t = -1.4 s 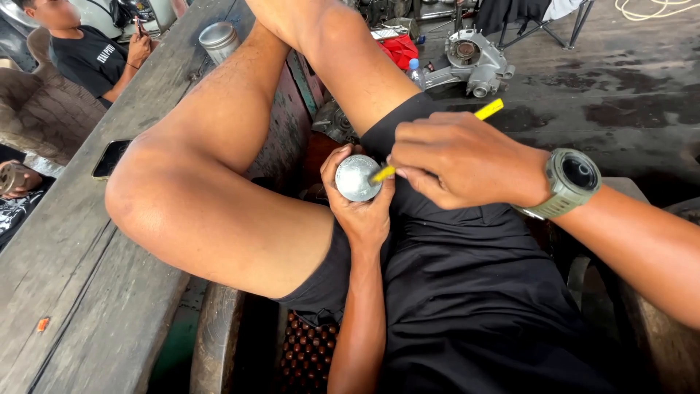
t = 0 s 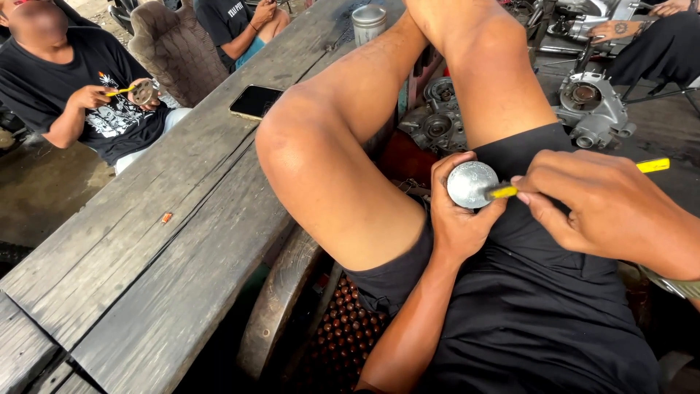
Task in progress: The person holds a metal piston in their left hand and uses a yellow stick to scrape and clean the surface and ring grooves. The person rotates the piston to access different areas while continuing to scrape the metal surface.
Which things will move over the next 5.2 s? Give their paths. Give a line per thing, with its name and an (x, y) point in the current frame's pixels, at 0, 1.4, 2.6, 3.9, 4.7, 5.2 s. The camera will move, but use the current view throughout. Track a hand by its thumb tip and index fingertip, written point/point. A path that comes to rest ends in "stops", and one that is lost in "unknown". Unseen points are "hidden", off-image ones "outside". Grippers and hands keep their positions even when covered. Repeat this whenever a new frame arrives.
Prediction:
yellow scraping stick: (577, 178) (577, 184) (580, 180) (580, 180) (588, 174) (595, 175)
left hand: (504, 194)/(471, 157) (510, 197)/(472, 158) (507, 194)/(471, 159) (507, 196)/(474, 159) (513, 194)/(480, 159) (517, 198)/(485, 160)
right hand: (527, 198)/(528, 194) (530, 204)/(525, 198) (533, 191)/(534, 188) (533, 194)/(525, 186) (541, 189)/(536, 183) (545, 187)/(543, 182)

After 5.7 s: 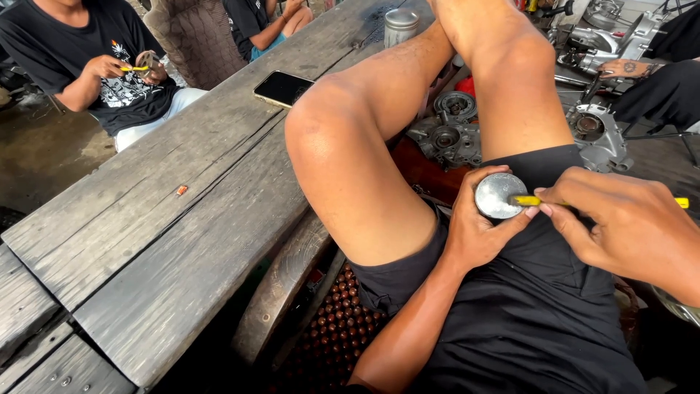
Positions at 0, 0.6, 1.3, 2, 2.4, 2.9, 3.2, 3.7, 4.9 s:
silver metal piston: (501, 196) (500, 196) (505, 200) (507, 203) (509, 205) (508, 205) (510, 207) stops
yellow scraping stick: (598, 201) (595, 205) (604, 206) (595, 211) (597, 210) (601, 209) (608, 207) (607, 205) (616, 206)
left hand: (532, 212)/(504, 170) (531, 213)/(505, 170) (535, 216)/(508, 172) (536, 222)/(510, 176) (537, 225)/(512, 177) (538, 223)/(512, 177) (539, 224)/(515, 178) (541, 229)/(519, 181) (544, 222)/(519, 184)
right hand: (555, 208)/(550, 204) (550, 210)/(545, 207) (553, 219)/(550, 214) (553, 217)/(552, 215) (559, 212)/(556, 208) (559, 211)/(556, 211) (562, 207)/(563, 209) (562, 209)/(563, 208) (561, 222)/(562, 226)

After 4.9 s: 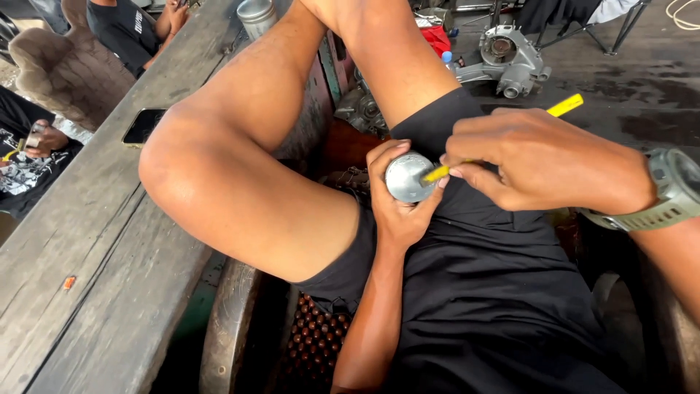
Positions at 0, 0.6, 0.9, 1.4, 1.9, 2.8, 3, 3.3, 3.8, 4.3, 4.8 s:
silver metal piston: (410, 178) (415, 180) (420, 179) (420, 178) (415, 180) (414, 180) (420, 182) (420, 180) (427, 183) (414, 179) (423, 180)
yellow scraping stick: (501, 139) (504, 135) (502, 133) (511, 133) (510, 147) (500, 155) (500, 155) (498, 155) (499, 158) (497, 164) (494, 162)
left hand: (443, 177)/(407, 148) (447, 179)/(412, 150) (452, 178)/(416, 148) (450, 180)/(416, 147) (444, 183)/(407, 148) (444, 182)/(405, 148) (453, 184)/(414, 148) (451, 185)/(414, 147) (457, 189)/(421, 151) (444, 181)/(406, 148) (453, 186)/(416, 148)
right hand: (459, 172)/(462, 175) (455, 157)/(459, 158) (452, 154)/(455, 155) (471, 152)/(465, 148) (470, 156)/(471, 160) (462, 159)/(469, 164) (462, 160)/(467, 165) (464, 162)/(463, 162) (466, 162)/(463, 158) (466, 166)/(464, 159) (463, 162)/(469, 160)

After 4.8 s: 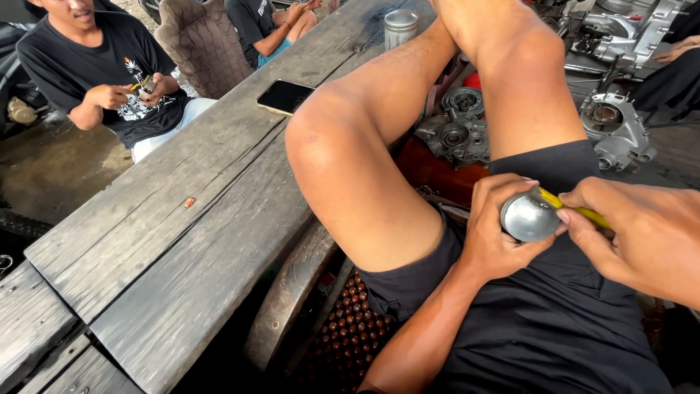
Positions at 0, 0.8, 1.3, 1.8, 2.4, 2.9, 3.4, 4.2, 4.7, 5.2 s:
yellow scraping stick: (607, 222) (605, 225) (597, 226) (593, 223) (595, 222) (591, 225) (595, 226) (591, 227) stops
right hand: (570, 212)/(577, 212) (571, 217)/(576, 214) (561, 221)/(574, 221) (570, 217)/(582, 218) (565, 215)/(582, 217) (563, 215)/(578, 217) (573, 222)/(587, 227) (563, 219)/(578, 221) (567, 226)/(582, 230) (563, 221)/(575, 230)

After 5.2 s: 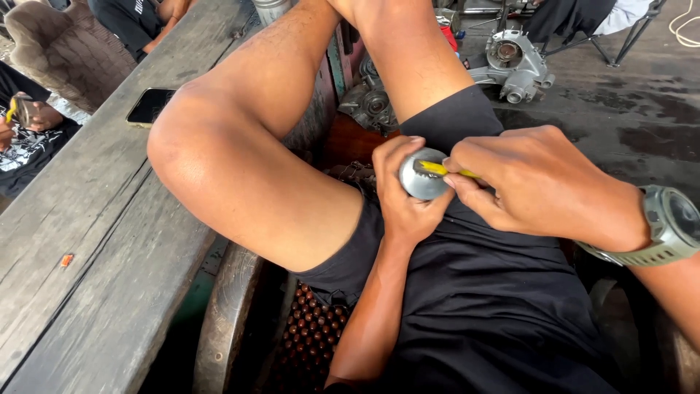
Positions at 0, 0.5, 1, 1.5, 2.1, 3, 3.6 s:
silver metal piston: (425, 174) (434, 178) (434, 177) (429, 177) (442, 181) (424, 173) (432, 179)
yellow scraping stick: (482, 177) (489, 174) (487, 175) (500, 171) (494, 169) (489, 173) (494, 184)
left hand: (454, 173)/(420, 142) (465, 179)/(432, 144) (463, 178)/(429, 144) (459, 178)/(425, 144) (468, 183)/(440, 151) (453, 177)/(416, 140) (460, 184)/(428, 148)
right hand: (460, 173)/(472, 179) (467, 174)/(479, 176) (458, 175)/(468, 174) (468, 172)/(470, 166) (463, 166)/(465, 161) (464, 175)/(466, 167) (466, 186)/(472, 181)

